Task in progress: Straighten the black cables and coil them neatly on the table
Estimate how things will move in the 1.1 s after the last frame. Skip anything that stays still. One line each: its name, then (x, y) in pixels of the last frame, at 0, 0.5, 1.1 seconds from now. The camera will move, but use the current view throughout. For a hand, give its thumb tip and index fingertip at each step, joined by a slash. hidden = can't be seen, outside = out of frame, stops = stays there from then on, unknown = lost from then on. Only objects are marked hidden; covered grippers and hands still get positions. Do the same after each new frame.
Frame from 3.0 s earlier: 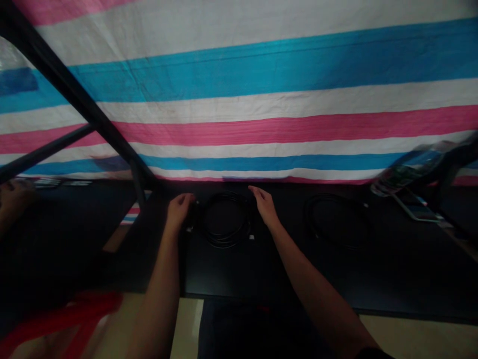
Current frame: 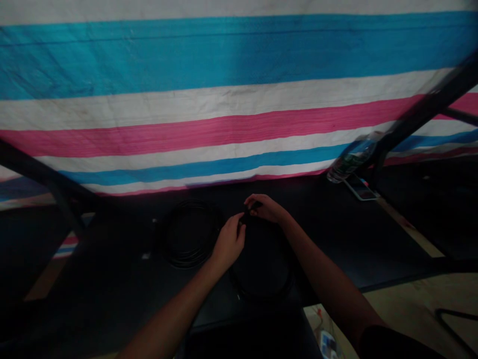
thin black cable: (261, 258) (262, 256) (259, 238)
right hand: (250, 195)/(246, 203) (254, 203)/(252, 205) (282, 202)/(275, 198)

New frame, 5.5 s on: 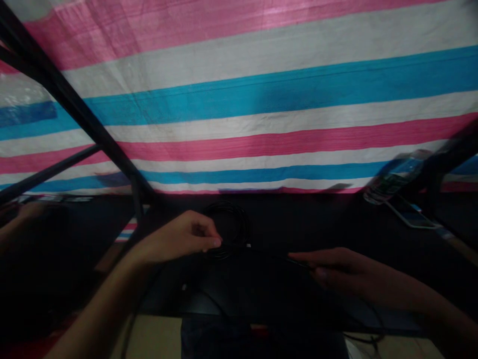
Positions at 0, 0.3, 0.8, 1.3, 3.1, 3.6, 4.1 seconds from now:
thin black cable: (255, 253) (259, 266) (255, 237) (262, 248) (254, 238) (277, 176) (257, 230)
left hand: (223, 242)/(213, 248) (209, 251)/(209, 253) (226, 239)/(224, 242) (205, 241)/(205, 245) (144, 248)/(134, 255) (177, 241)/(182, 253) (218, 235)/(219, 234)
right hand: (308, 268)/(287, 250) (325, 282)/(310, 279) (298, 246)/(280, 235) (334, 255)/(322, 248) unknown

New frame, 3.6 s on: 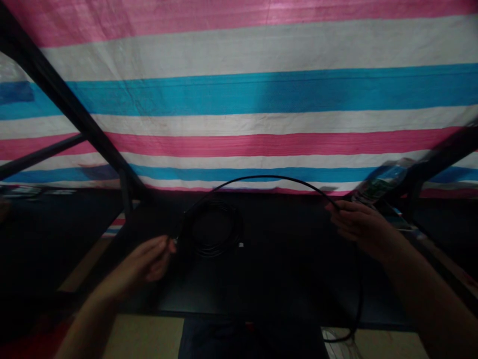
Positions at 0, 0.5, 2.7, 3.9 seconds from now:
thin black cable: (273, 177) (251, 231) (240, 244) (280, 187)
left hand: (169, 241)/(173, 252) (211, 236)/(212, 234) unknown

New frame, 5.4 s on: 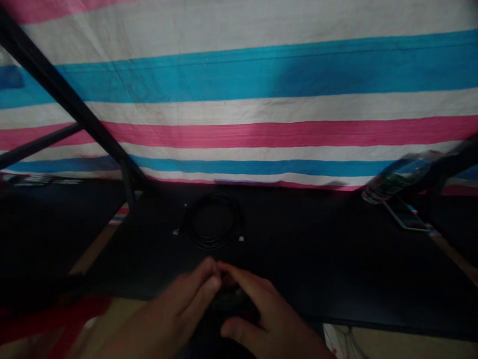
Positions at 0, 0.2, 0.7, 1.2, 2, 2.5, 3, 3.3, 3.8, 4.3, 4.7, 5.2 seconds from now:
thin black cable: (224, 289) (217, 286) (220, 266) (234, 245) (286, 215) (281, 195) (264, 204) (245, 205) (226, 232) (247, 247) (249, 255) (225, 237)
left hand: (206, 303)/(209, 277) (211, 267)/(218, 252) (203, 287)/(199, 307) (201, 238)/(201, 231) (244, 242)/(244, 239) (203, 230)/(203, 236) (221, 220)/(218, 219) (204, 219)/(208, 225) (205, 206)/(202, 197) (212, 218)/(213, 220) (214, 226)/(218, 229) (198, 210)/(193, 199)
right hand: (222, 330)/(217, 270) (205, 314)/(197, 283) (259, 223)/(262, 230) (282, 227)/(273, 225) (337, 197)/(324, 206) (338, 196)/(329, 205) (301, 226)/(293, 234) (275, 240)/(264, 249) (254, 291)/(249, 296) (294, 256)/(295, 242) (290, 237)/(280, 234) (248, 229)/(250, 218)

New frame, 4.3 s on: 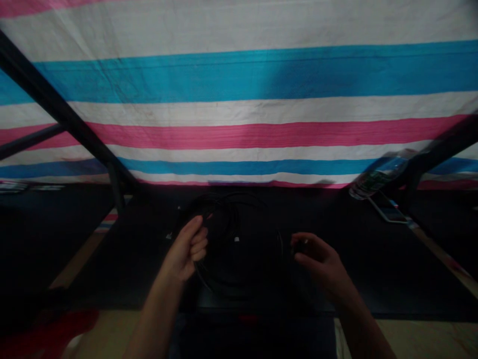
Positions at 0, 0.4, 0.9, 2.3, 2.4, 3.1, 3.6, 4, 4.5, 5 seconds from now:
thin black cable: (243, 247) (245, 256) (220, 238) (215, 221) (223, 221) (265, 218) (286, 216) (288, 211) stops
thick black cable coil: (208, 222) (208, 222) (208, 222) (214, 225) (222, 226) (265, 222) (287, 220) (288, 215) stops
left hand: (207, 219)/(207, 221) (209, 228)/(213, 231) (191, 212)/(187, 201) (194, 218)/(187, 215) (201, 219)/(195, 214) (239, 220)/(238, 213) (257, 223)/(261, 215) (256, 219)/(261, 214) (255, 216)/(258, 217) (257, 224)/(262, 218)
right hand: (289, 253)/(289, 240) (284, 235)/(274, 232) (243, 229)/(245, 218) (237, 213)/(234, 198) (245, 213)/(242, 199) (285, 210)/(286, 197) (301, 205)/(301, 196) (309, 200)/(311, 193) (319, 197)/(314, 199) (325, 200)/(319, 201)

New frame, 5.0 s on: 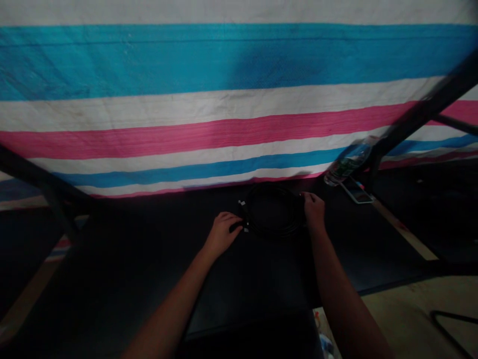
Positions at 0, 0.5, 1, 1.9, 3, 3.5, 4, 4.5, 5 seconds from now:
left hand: (242, 227)/(246, 220) (242, 226)/(252, 217) (231, 215)/(238, 213) (233, 216)/(238, 218) (252, 210)/(251, 198) (251, 209)/(250, 201) (242, 199)/(243, 199) (241, 195)/(243, 197) (239, 194)/(242, 197)
right hand: (304, 192)/(299, 193) (302, 194)/(298, 191) (275, 202)/(269, 196) (221, 230)/(214, 229) (224, 229)/(217, 210) (224, 228)/(216, 211) (221, 231)/(218, 237) (261, 227)/(261, 220) (278, 209)/(273, 205)

